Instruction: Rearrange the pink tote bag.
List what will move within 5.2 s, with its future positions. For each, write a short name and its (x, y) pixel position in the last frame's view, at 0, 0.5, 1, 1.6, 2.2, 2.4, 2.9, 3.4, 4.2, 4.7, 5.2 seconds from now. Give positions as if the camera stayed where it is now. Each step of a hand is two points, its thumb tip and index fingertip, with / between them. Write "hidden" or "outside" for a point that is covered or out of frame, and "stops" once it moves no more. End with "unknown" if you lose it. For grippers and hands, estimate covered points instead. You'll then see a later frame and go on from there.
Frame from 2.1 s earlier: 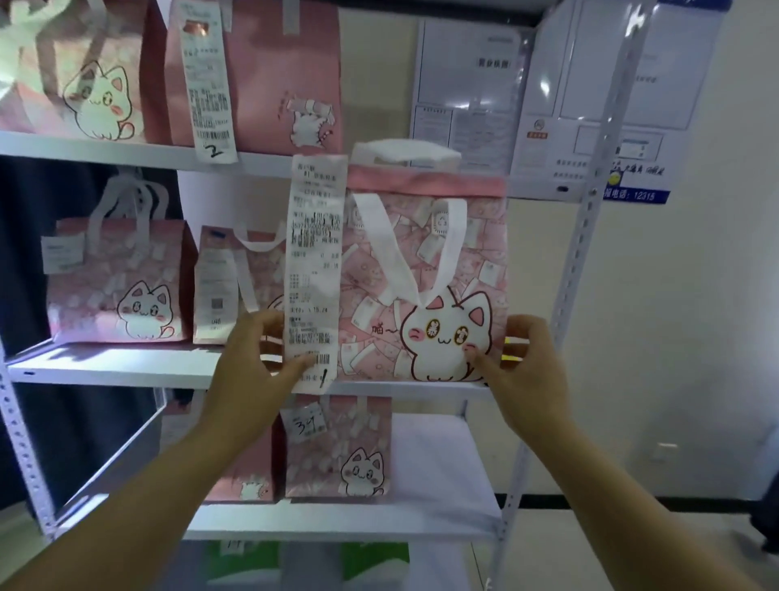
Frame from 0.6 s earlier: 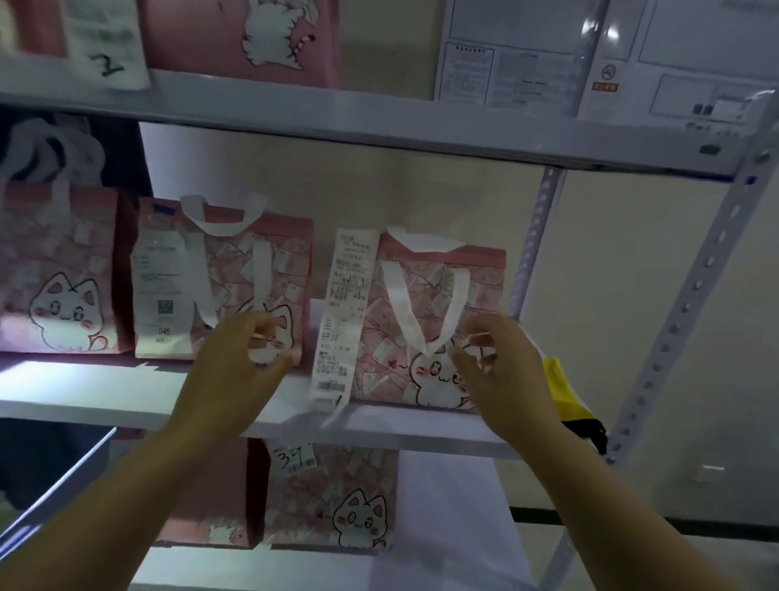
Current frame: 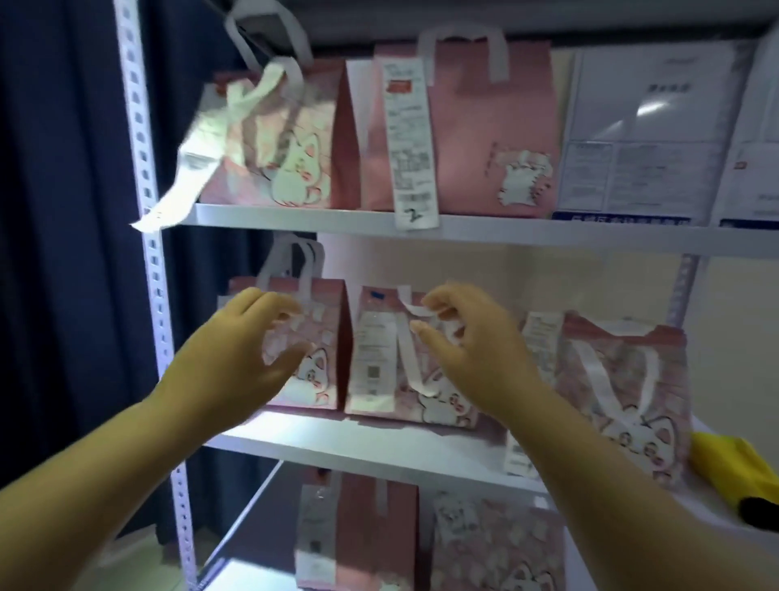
pink cat tote bag with receipt marked 3: (278, 140) (278, 140) (288, 149) (311, 153) (267, 117) (244, 92) outside (750, 16) (765, 138) (766, 140) (776, 139)
left hand: (312, 350)/(301, 313) (172, 229)/(162, 204) (200, 162)/(189, 140) (225, 162)/(216, 144) (133, 139)/(108, 80) (90, 134)/(51, 63) (160, 74)/outside (611, 95)/outside (690, 167)/(680, 112) (689, 177)/(673, 128) (547, 191)/(542, 161)
right hand: (413, 322)/(417, 304) (292, 205)/(304, 188) (291, 169)/(301, 128) (323, 175)/(331, 149) (275, 162)/(289, 104) (252, 151)/(286, 73) (430, 108)/outside outside outside outside (704, 157)/(712, 133)

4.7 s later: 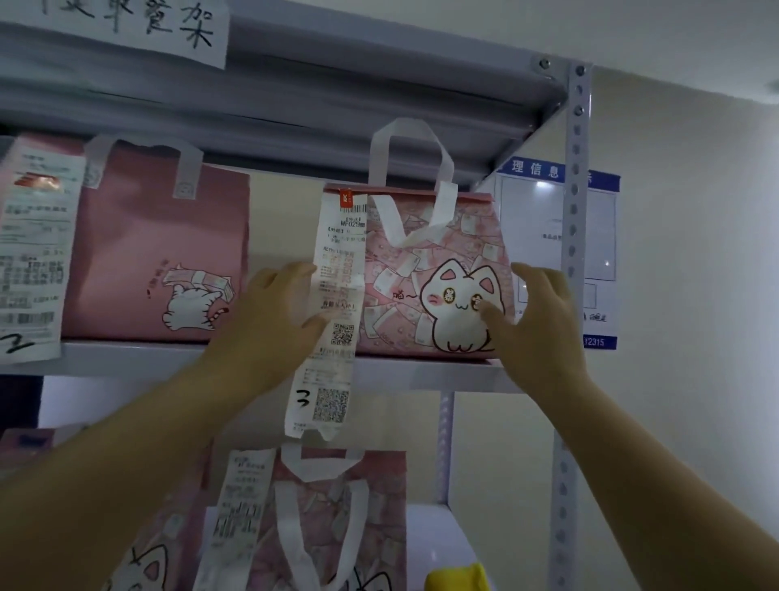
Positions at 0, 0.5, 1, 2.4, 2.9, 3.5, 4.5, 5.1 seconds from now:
pink cat tote bag with receipt marked 1: (323, 530) (323, 530) (323, 530) (323, 530) (323, 530) (328, 553) outside hidden
plain pink tote bag with receipt marked 2: (128, 246) (128, 246) (121, 247) (152, 245) stops
left hand: (330, 306)/(316, 258) (148, 319)/(144, 283) (2, 304)/outside (183, 518)/(183, 493) outside/(197, 572) outside unknown
right hand: (483, 298)/(512, 260) (277, 295)/(287, 270) (183, 323)/(228, 290) (279, 528)/(280, 532) outside/(421, 575) outside unknown

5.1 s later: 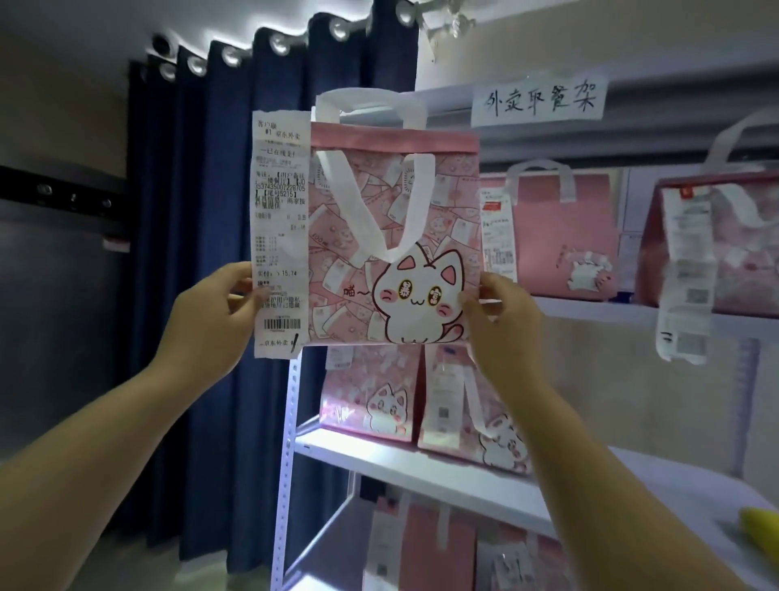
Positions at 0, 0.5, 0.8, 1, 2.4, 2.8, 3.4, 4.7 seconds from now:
pink cat tote bag with receipt marked 1: (377, 235) (378, 210) (389, 222) (394, 233) (400, 274) stops
left hand: (266, 285)/(274, 272) (296, 238)/(307, 228) (325, 241)/(329, 229) (337, 246)/(335, 231) (407, 353)/(404, 342) (412, 419)/(409, 410) (364, 399)/(362, 391) (344, 384)/(326, 371)
right hand: (467, 289)/(463, 278) (436, 246)/(438, 241) (440, 248)/(446, 237) (431, 254)/(441, 240) (444, 350)/(445, 350) (472, 418)/(474, 421) (414, 401)/(414, 399) (408, 396)/(418, 382)

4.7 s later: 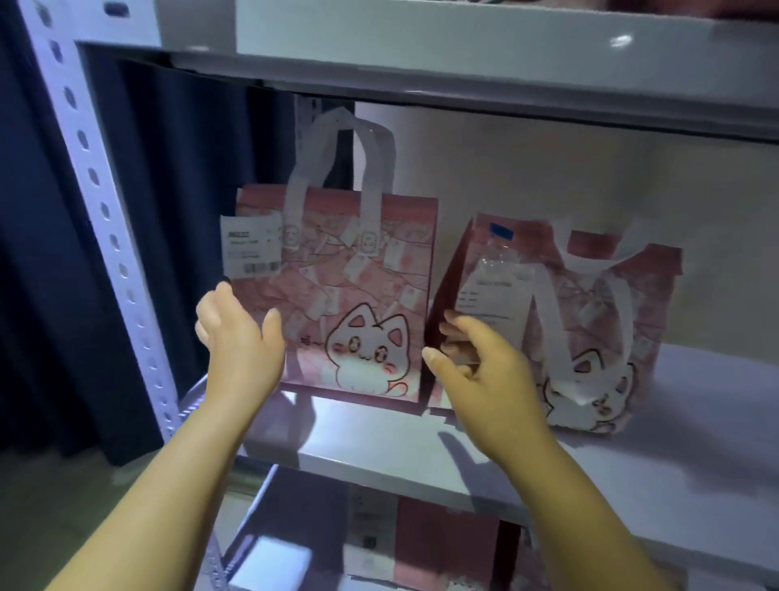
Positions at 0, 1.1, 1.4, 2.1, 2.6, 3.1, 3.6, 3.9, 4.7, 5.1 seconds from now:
pink cat tote bag with J8022 label: (335, 296) (318, 345) (335, 503) outside outside outside outside outside outside outside
left hand: (271, 310)/(227, 283) (181, 362)/(178, 318) (117, 549)/(88, 519) outside outside outside outside outside outside outside
right hand: (427, 345)/(440, 305) (437, 381)/(452, 335) (502, 515)/(521, 461) outside outside outside outside outside outside outside

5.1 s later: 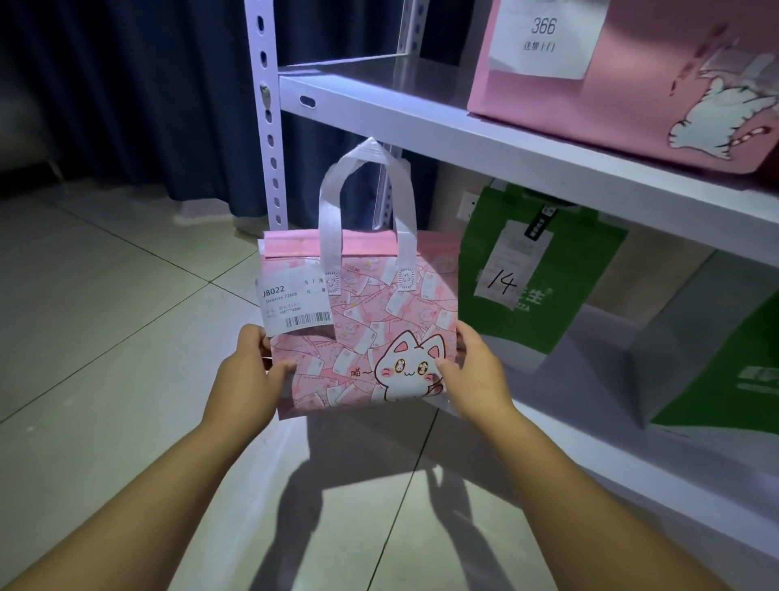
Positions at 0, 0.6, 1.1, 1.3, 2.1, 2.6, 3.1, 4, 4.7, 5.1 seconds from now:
pink cat tote bag with J8022 label: (363, 320) (385, 300) (405, 288) (408, 284) (450, 290) (474, 301) stops
green takeaway bag marked 14: (529, 278) (529, 278) (529, 278) (550, 280) (621, 323) (643, 334) stops
left hand: (288, 357)/(272, 352) (319, 337)/(303, 328) (339, 321)/(326, 310) (340, 317)/(328, 305) (380, 317)/(373, 294) (400, 339)/(377, 307) (473, 279)/(448, 244) unknown
right hand: (443, 360)/(439, 319) (492, 337)/(506, 323) (553, 331)/(595, 312) (567, 322)/(591, 310) (665, 382)/(662, 370) (635, 391)/(643, 384) (627, 329)/(637, 319) unknown

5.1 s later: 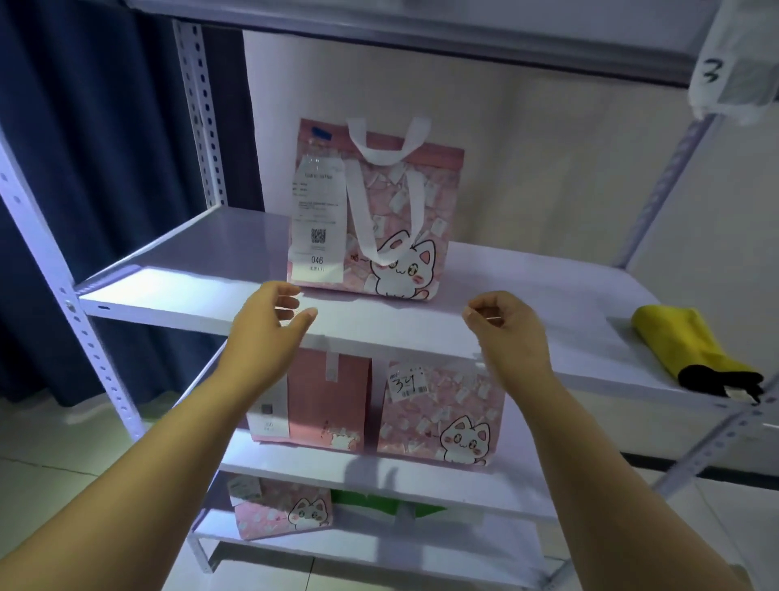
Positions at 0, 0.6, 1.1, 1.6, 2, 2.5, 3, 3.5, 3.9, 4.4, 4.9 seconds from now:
pink cat tote bag with receipt 046 and blue tape: (375, 213) (383, 216) (487, 228) (557, 257) (552, 255) (573, 274) stops
pink cat tote bag with label marked 39: (441, 412) (441, 412) (441, 412) (441, 412) (441, 412) (441, 412) (441, 412) (441, 412) (446, 406) (461, 459) (465, 521)
left hand: (313, 304)/(300, 288) (317, 253)/(310, 233) (421, 262)/(410, 245) (510, 297)/(510, 274) (513, 305)/(491, 273) (478, 365)/(477, 351) (408, 448)/(408, 438) (400, 433)/(382, 405) (400, 439)/(390, 415) (400, 494)/(398, 476) (380, 578)/(372, 556)
right hand: (468, 307)/(467, 306) (422, 276)/(436, 256) (538, 291)/(554, 273) (627, 328)/(638, 312) (648, 329)/(671, 326) (618, 382)/(625, 370) (513, 460)/(513, 451) (487, 440)/(508, 421) (487, 450)/(493, 435) (511, 514)/(516, 499) outside/(552, 567)

